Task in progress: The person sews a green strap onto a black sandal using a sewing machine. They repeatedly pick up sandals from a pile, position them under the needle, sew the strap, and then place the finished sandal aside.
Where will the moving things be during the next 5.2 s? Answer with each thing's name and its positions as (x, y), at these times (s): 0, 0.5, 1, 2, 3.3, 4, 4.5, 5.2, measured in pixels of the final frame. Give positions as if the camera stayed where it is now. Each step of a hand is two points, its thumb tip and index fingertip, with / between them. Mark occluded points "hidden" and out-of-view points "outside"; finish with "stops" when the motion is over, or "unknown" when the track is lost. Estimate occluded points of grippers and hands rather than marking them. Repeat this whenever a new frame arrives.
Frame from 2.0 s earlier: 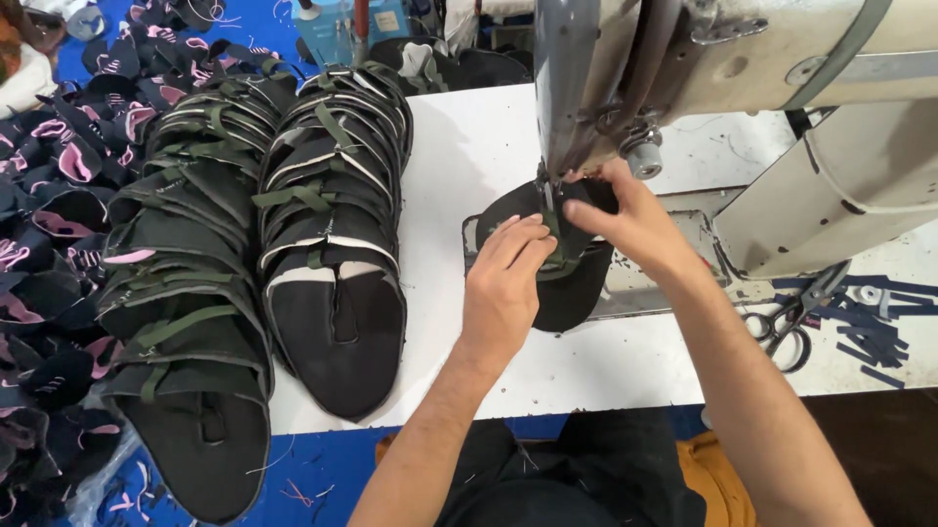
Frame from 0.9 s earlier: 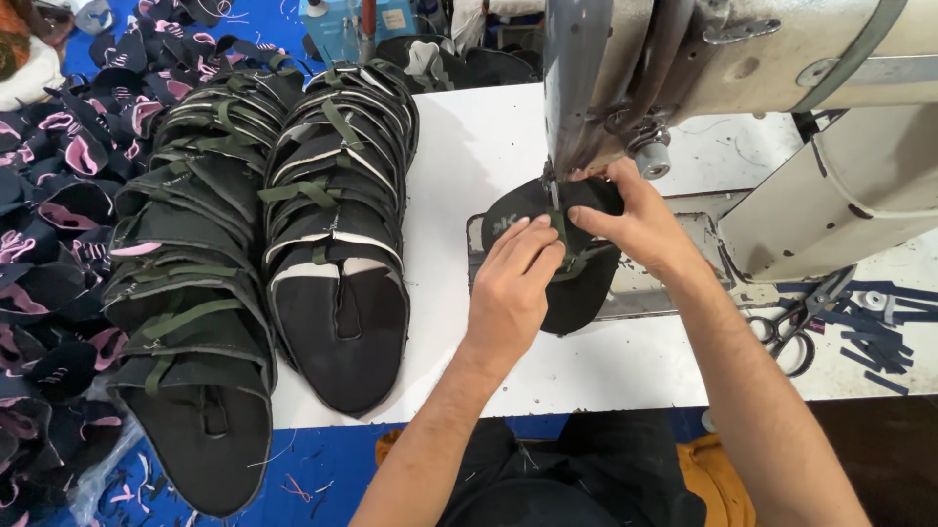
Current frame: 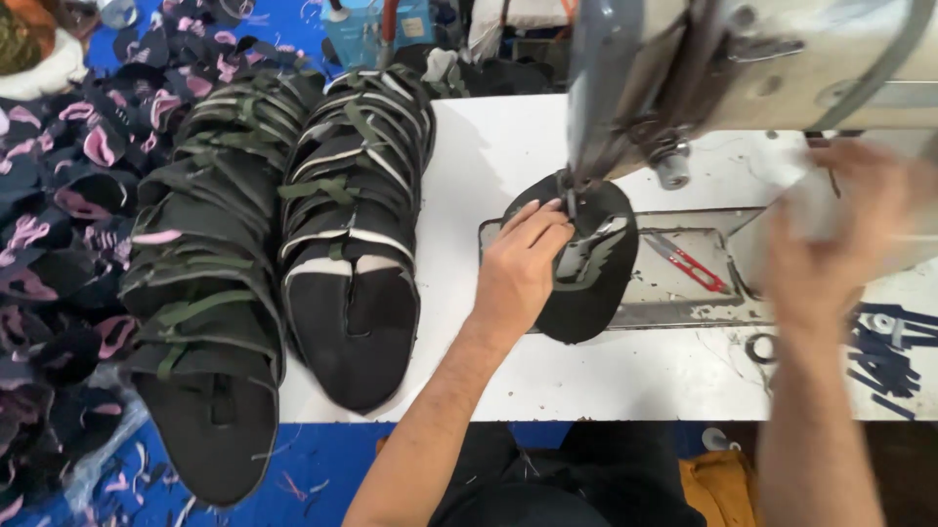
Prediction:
black sandal upper with green strap: (579, 256) (585, 255) (582, 253) (570, 249) (566, 243) (582, 230) (572, 226) (569, 207)
left hand: (550, 235)/(567, 226) (557, 254)/(569, 241) (552, 238)/(569, 225) (554, 207)/(553, 203) (552, 200)/(554, 193) (541, 268)/(546, 255) (556, 248)/(558, 242) (552, 229)/(553, 229)

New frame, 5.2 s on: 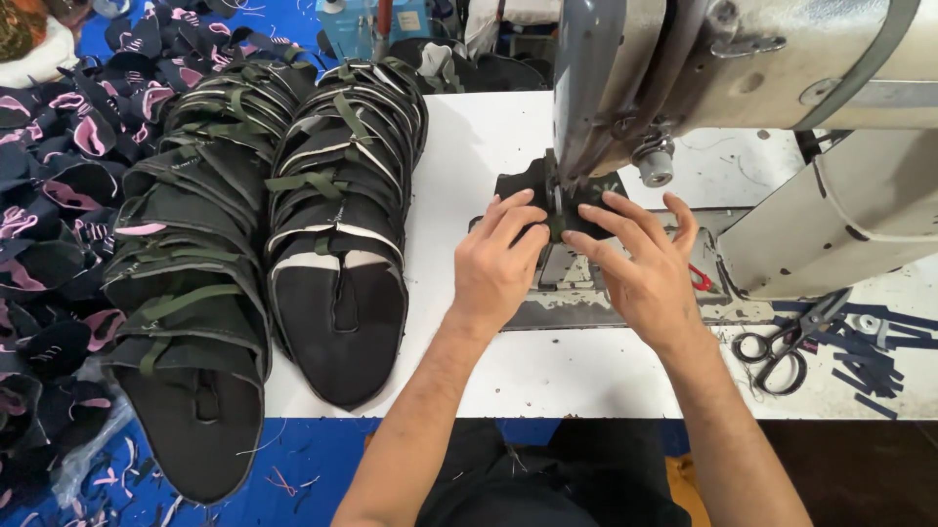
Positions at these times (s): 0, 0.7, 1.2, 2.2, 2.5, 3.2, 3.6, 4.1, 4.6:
black sandal upper with green strap: (558, 209) (565, 190) (543, 186) stops
black sandal upper with green strap: (192, 413) (192, 413) (192, 413) (218, 371) (183, 437) (436, 243) (492, 308) (504, 336) (500, 336)
left hand: (539, 231)/(540, 232) (541, 213)/(542, 213) (455, 332)/(442, 320) (229, 311)/(238, 309) (186, 438)/(177, 427) (488, 341)/(498, 316) (506, 407)/(518, 385) (468, 345)/(468, 335) (459, 368)/(456, 347)
right hand: (604, 254)/(569, 237) (921, 234)/outside unknown

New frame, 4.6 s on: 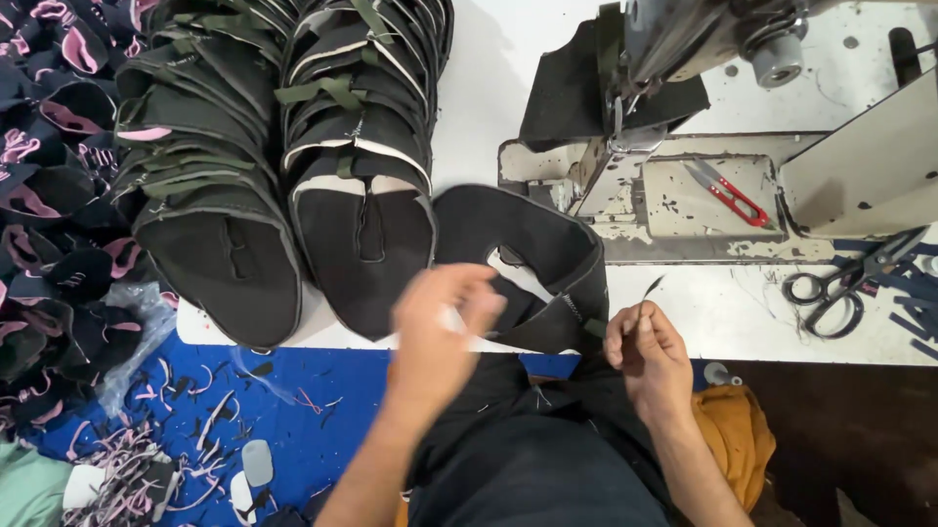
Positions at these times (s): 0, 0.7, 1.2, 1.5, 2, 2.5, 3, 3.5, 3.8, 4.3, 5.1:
black sandal upper with green strap: (594, 91) (594, 91) (594, 91) (594, 91) (594, 91) (594, 91) (584, 24) (577, 15) outside outside outside
black sandal upper with green strap: (523, 268) (519, 259) (630, 379) (609, 200) (595, 188) (601, 187) (581, 196) (581, 196) (581, 196) (613, 186) (596, 179)
red thread snips: (728, 195) (728, 195) (728, 195) (728, 195) (728, 195) (745, 177) (762, 159) hidden hidden hidden hidden
left hand: (486, 298)/(482, 277) (546, 288)/(519, 260) (632, 407)/(608, 318) (629, 229)/(603, 144) (621, 188)/(588, 130) (621, 153)/(586, 89) (613, 60)/(584, 12) (593, 25)/outside (544, 57)/outside (621, 197)/(642, 182) (600, 204)/(603, 199)
right hand: (646, 316)/(632, 333) (615, 374)/(608, 392) (684, 362)/(675, 297) (654, 195)/(674, 161) (653, 143)/(674, 124) (696, 128)/(693, 125) (760, 172)/(757, 169) (658, 96)/(652, 75) (700, 150)/(712, 139) (658, 149)/(672, 110) (633, 132)/(653, 96)

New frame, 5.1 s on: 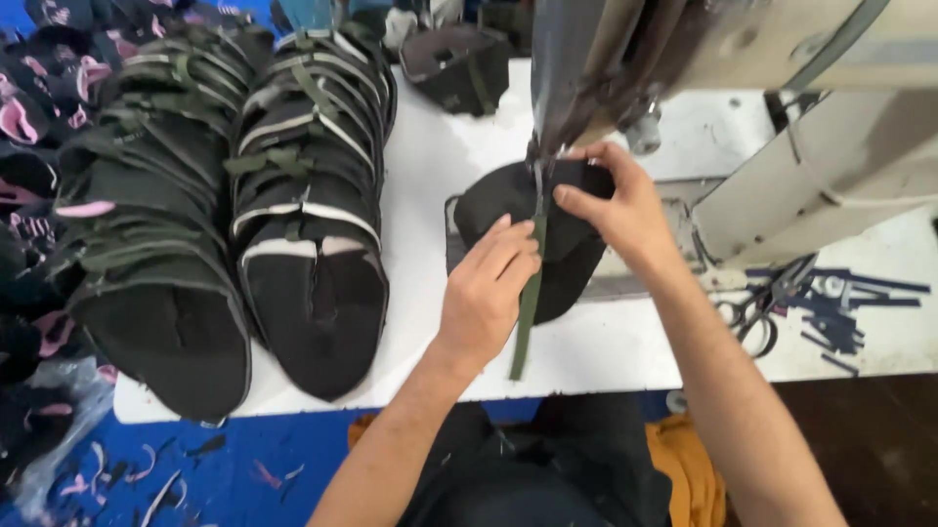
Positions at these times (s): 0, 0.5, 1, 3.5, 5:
black sandal upper with green strap: (538, 237) (540, 247) (543, 250) (553, 265) (538, 239)
left hand: (532, 264)/(533, 260) (530, 250)/(536, 246) (529, 244)/(537, 233) (548, 255)/(549, 249) (524, 201)/(480, 215)
right hand: (559, 198)/(573, 167) (559, 178)/(566, 151) (564, 211)/(569, 175) unknown

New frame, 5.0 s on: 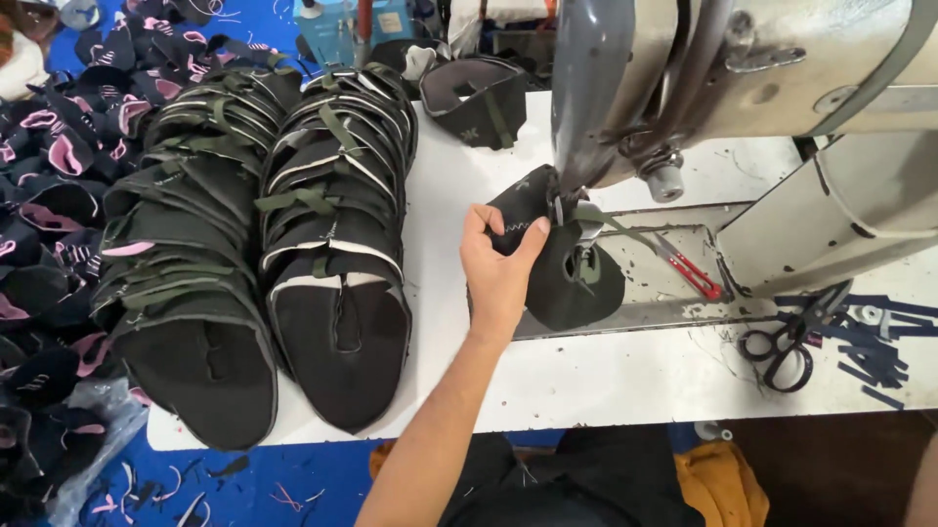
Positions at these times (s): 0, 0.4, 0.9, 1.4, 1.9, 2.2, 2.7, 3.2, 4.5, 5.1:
black sandal upper with green strap: (557, 256) (553, 250) (550, 254) (554, 264) (575, 308) (575, 308) (577, 311) (567, 264) (520, 226) (517, 236)
left hand: (544, 219)/(500, 233) (539, 219)/(499, 234) (491, 221)/(479, 186) (482, 221)/(494, 203) (519, 385)/(515, 369) (478, 257)/(449, 218) (519, 297)/(536, 272) (517, 277)/(533, 262) (562, 288)/(532, 257) (445, 261)/(443, 232)

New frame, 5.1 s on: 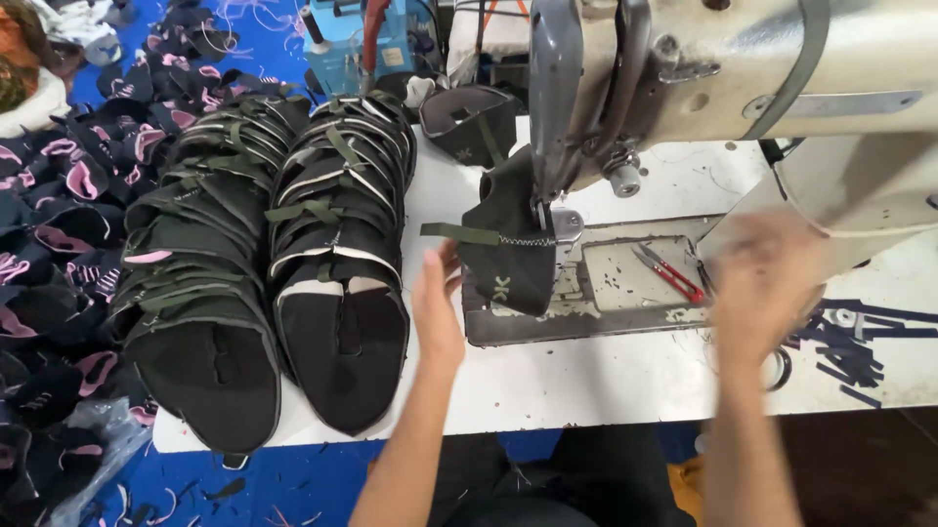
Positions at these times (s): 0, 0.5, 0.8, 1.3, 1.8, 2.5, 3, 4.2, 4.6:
black sandal upper with green strap: (509, 237) (520, 241) (521, 232) (513, 231) (514, 227) (504, 222) (501, 222) (507, 237) (535, 264)
left hand: (444, 260)/(442, 236) (527, 250)/(526, 236) (527, 240)/(526, 230) (518, 242)/(515, 228) (504, 229)/(498, 208) (494, 227)/(484, 204) (490, 231)/(480, 210) (515, 198)/(518, 150) (496, 256)/(483, 231)
right hand: (736, 256)/(750, 225) (540, 297)/(557, 318) (572, 270)/(574, 269) (551, 242)/(565, 206) (554, 233)/(567, 203) (848, 259)/(882, 234) (844, 267)/(871, 230) (560, 293)/(578, 257) (571, 242)/(575, 222)

